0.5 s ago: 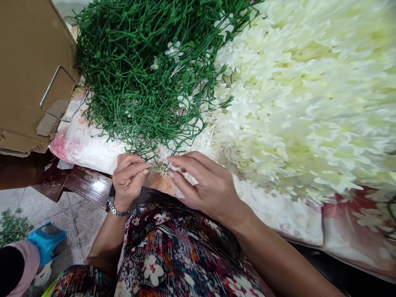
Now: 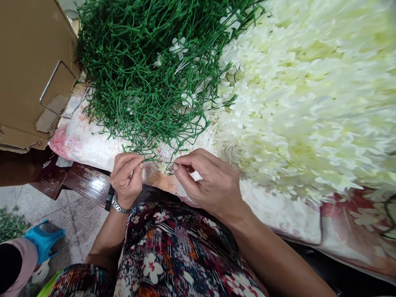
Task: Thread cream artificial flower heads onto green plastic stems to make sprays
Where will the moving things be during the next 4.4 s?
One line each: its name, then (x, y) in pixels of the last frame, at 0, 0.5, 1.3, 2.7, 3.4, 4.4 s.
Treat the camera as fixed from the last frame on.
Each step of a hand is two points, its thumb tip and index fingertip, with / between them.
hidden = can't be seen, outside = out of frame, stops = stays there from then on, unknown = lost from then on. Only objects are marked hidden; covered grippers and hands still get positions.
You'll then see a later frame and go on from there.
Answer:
forked green plastic stem: (170, 167) (217, 167) (200, 178) (186, 187) (190, 190) (204, 196)
cream artificial flower head: hidden hidden hidden (212, 186) (216, 186) (224, 196)
left hand: (141, 165)/(145, 160) (156, 179)/(157, 167) (207, 180)/(214, 183) (206, 184)/(205, 185) (205, 183)/(208, 182) (218, 195)/(228, 197)
right hand: (180, 167)/(175, 167) (228, 170)/(228, 168) (281, 200)/(282, 191) (252, 192)/(247, 183) (234, 200)/(226, 193) (231, 202)/(224, 198)

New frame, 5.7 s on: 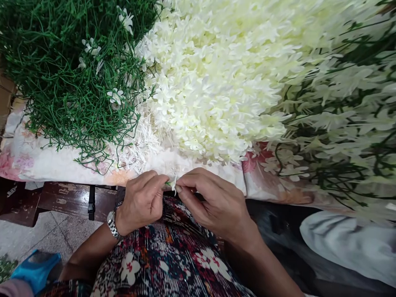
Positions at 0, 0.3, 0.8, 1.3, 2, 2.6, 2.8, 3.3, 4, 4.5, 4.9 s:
cream artificial flower head: (174, 184) (174, 183) (173, 183) (171, 184) (168, 181) (169, 181) (167, 181) (165, 180) (164, 184) (161, 186) (162, 181)
left hand: (160, 187)/(170, 183) (164, 186)/(170, 186) (166, 184)/(165, 194) (164, 185)/(159, 196) (162, 183)/(161, 193) (162, 183)/(167, 187) (162, 183)/(167, 185) (161, 181)/(164, 188) (159, 182)/(160, 188) (157, 185)/(161, 189) (159, 183)/(163, 190)
right hand: (182, 189)/(178, 189) (181, 189)/(177, 186) (179, 185)/(176, 185) (176, 184)/(173, 185) (175, 183)/(172, 182) (175, 184)/(172, 187) (174, 183)/(169, 185) (172, 181)/(166, 183) (174, 191)/(166, 183) (171, 191)/(165, 187) (170, 187)/(165, 187)

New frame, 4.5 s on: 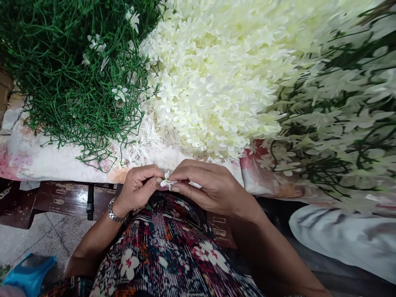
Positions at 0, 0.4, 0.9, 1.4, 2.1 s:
forked green plastic stem: hidden hidden hidden (163, 176) (149, 169)
cream artificial flower head: (166, 181) (167, 177) (165, 175) (136, 176) (127, 172)
left hand: (162, 180)/(166, 185) (164, 179)/(167, 186) (162, 175)/(164, 183) (159, 178)/(159, 176) (156, 166)/(159, 170)
right hand: (176, 186)/(170, 182) (175, 182)/(170, 182) (176, 180)/(171, 175) (178, 181)/(170, 177) (198, 144)/(198, 146)

